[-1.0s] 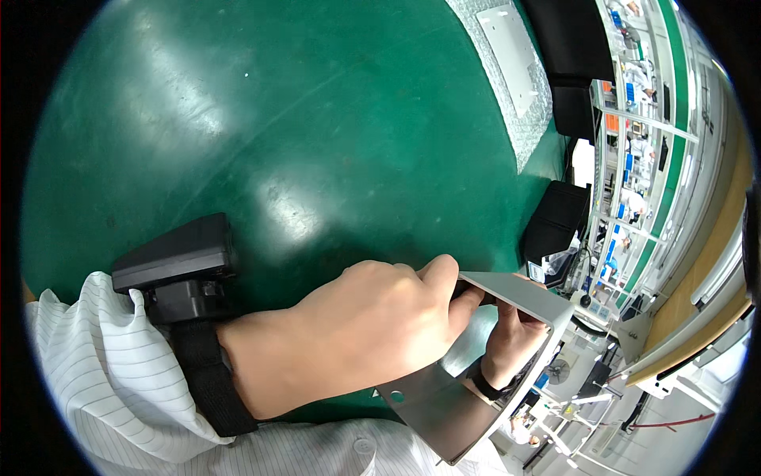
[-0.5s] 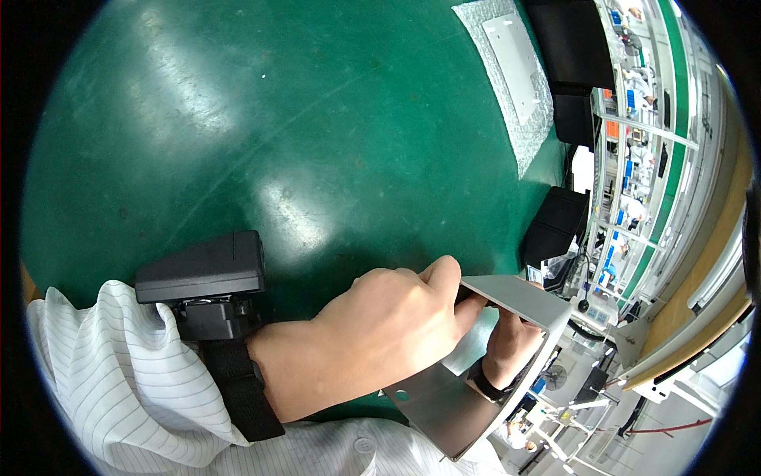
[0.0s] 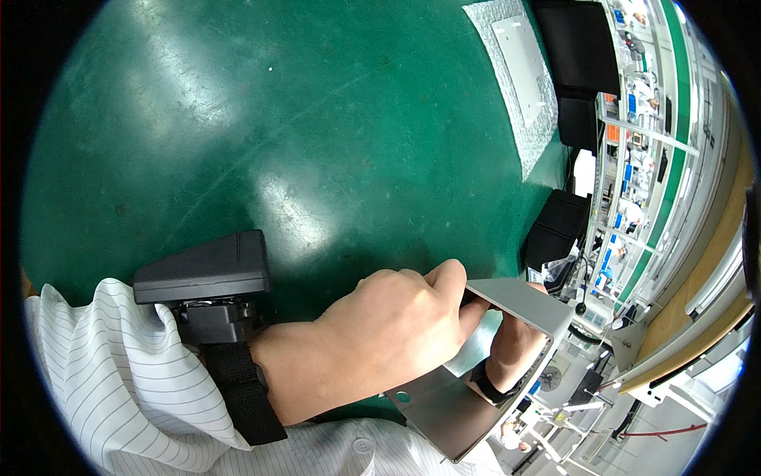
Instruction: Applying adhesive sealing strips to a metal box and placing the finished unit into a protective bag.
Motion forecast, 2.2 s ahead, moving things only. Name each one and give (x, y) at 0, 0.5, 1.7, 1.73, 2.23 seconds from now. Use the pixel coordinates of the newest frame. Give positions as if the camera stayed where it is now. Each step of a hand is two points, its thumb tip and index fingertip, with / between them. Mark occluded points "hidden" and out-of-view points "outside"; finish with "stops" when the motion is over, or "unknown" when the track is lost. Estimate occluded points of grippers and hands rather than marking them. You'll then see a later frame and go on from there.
right hand: (507, 291)/(508, 291) (507, 293)/(509, 293) (535, 304)/(537, 298) (538, 313)/(536, 304) (491, 321)/(497, 291)

